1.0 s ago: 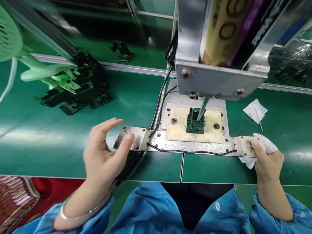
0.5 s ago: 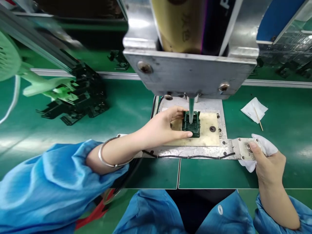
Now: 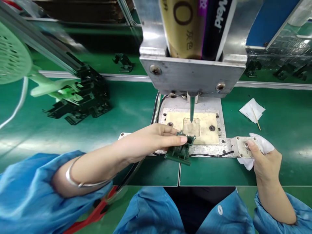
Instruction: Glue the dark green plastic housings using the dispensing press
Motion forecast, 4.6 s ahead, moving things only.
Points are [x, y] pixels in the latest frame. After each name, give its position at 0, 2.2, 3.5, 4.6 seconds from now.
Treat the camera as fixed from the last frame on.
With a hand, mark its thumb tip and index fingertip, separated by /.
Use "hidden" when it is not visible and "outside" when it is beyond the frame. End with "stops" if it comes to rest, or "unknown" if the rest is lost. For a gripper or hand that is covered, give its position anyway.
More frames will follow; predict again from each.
dark green plastic housing: [179, 149] [150, 55] stops
dark green plastic housing: [123, 63] [128, 83] [188, 122] [190, 127]
white wiping cloth: [258, 147] [254, 145] [251, 149] [251, 147]
left hand: [189, 142]/[177, 141] [139, 87]/[127, 76] [190, 130]/[185, 114] [130, 131]/[135, 126]
right hand: [247, 140]/[251, 136] [245, 142]/[244, 140] [244, 139]/[242, 137] [243, 140]/[244, 137]

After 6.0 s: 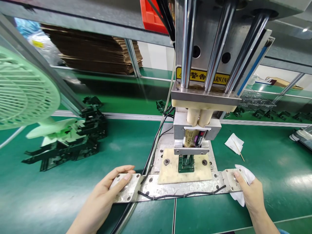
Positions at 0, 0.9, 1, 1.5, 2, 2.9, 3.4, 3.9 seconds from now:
dark green plastic housing: [186, 163] [186, 163] [186, 163] [186, 163] [186, 163] [186, 163] [184, 177] outside
white wiping cloth: [243, 180] [243, 180] [243, 180] [243, 180] [244, 180] [247, 179] [247, 180] outside
left hand: [135, 172]/[133, 168] [134, 171]/[132, 168] [134, 171]/[133, 168] [135, 171]/[134, 167] [136, 170]/[134, 168] [183, 176]/[177, 146] [192, 165]/[185, 175] [180, 218]/outside
right hand: [234, 171]/[235, 168] [234, 172]/[235, 168] [234, 172]/[235, 169] [235, 171]/[235, 168] [235, 171]/[236, 168] [237, 173]/[240, 169] [237, 173]/[239, 169] outside

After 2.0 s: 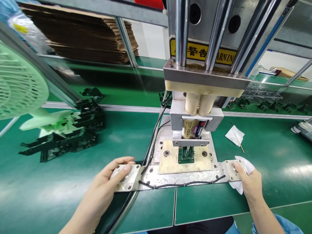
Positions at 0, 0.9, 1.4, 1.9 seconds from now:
dark green plastic housing: [186, 155] [186, 155] [183, 169] outside
white wiping cloth: [242, 170] [246, 170] [246, 171] [231, 229]
left hand: [135, 162]/[133, 159] [182, 167]/[176, 138] [191, 156]/[184, 166] [179, 207]/outside
right hand: [234, 163]/[235, 159] [237, 164]/[239, 160] [236, 164]/[239, 160] outside

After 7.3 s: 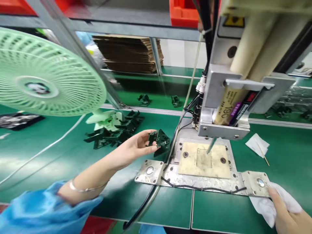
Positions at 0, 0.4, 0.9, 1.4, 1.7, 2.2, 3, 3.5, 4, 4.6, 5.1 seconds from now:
dark green plastic housing: [159, 142] [203, 171] [204, 155] stops
white wiping cloth: [275, 203] [273, 202] [272, 202] [268, 191] [268, 189] [269, 188] [254, 154] [265, 158] [265, 157] [262, 155] [261, 155]
left hand: [160, 147]/[160, 134] [211, 172]/[207, 164] [211, 165]/[209, 145] [162, 159]/[164, 154] [159, 158]/[160, 153] [160, 159]/[161, 156] [166, 125]/[164, 126] [169, 128]/[165, 128] [169, 127]/[166, 127] [169, 129]/[167, 129] [169, 130]/[169, 129]
right hand: [266, 191]/[269, 195] [267, 190]/[268, 190] [267, 189]/[267, 188] [257, 174]/[261, 175] [259, 176]/[263, 175] [259, 174]/[263, 174] [248, 155]/[254, 159] [257, 157]/[257, 158] [258, 154]/[258, 156] [255, 154]/[259, 158] [253, 154]/[259, 158]

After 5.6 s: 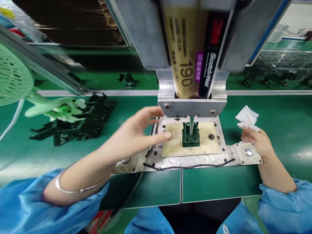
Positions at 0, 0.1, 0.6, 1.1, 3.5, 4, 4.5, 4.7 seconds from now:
dark green plastic housing: [191, 135] [191, 135] [188, 150] outside [143, 73] [151, 74] stops
dark green plastic housing: [127, 81] [127, 81] [127, 81] [127, 81] [127, 81] [135, 81] [133, 116] [131, 119]
white wiping cloth: [249, 127] [249, 127] [248, 127] [224, 226] hidden hidden [262, 170] [261, 170]
left hand: [169, 133]/[165, 113] [188, 150]/[185, 123] [193, 138]/[189, 146] [183, 209]/outside [155, 81]/[143, 70] [138, 81]/[132, 80] [140, 121]/[137, 123] [134, 118]/[131, 120]
right hand: [242, 126]/[249, 133] [242, 126]/[248, 133] [241, 126]/[247, 133] outside unknown

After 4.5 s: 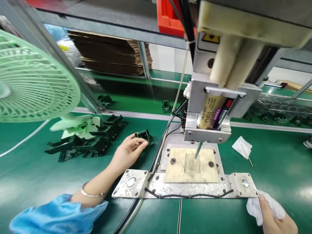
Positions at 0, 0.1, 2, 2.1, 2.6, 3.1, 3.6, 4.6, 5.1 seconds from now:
dark green plastic housing: [144, 138] [143, 140] [193, 162] stops
white wiping cloth: [263, 207] [263, 208] [250, 191] [250, 180] [254, 166] stops
left hand: [150, 143]/[145, 145] [147, 141]/[142, 141] [155, 148]/[152, 155] [157, 139]/[154, 147] [159, 139]/[154, 144] [160, 139]/[156, 144] stops
right hand: [261, 197]/[260, 202] [259, 197]/[258, 199] [243, 165]/[241, 171] [243, 161]/[242, 168] [244, 161]/[243, 164] unknown

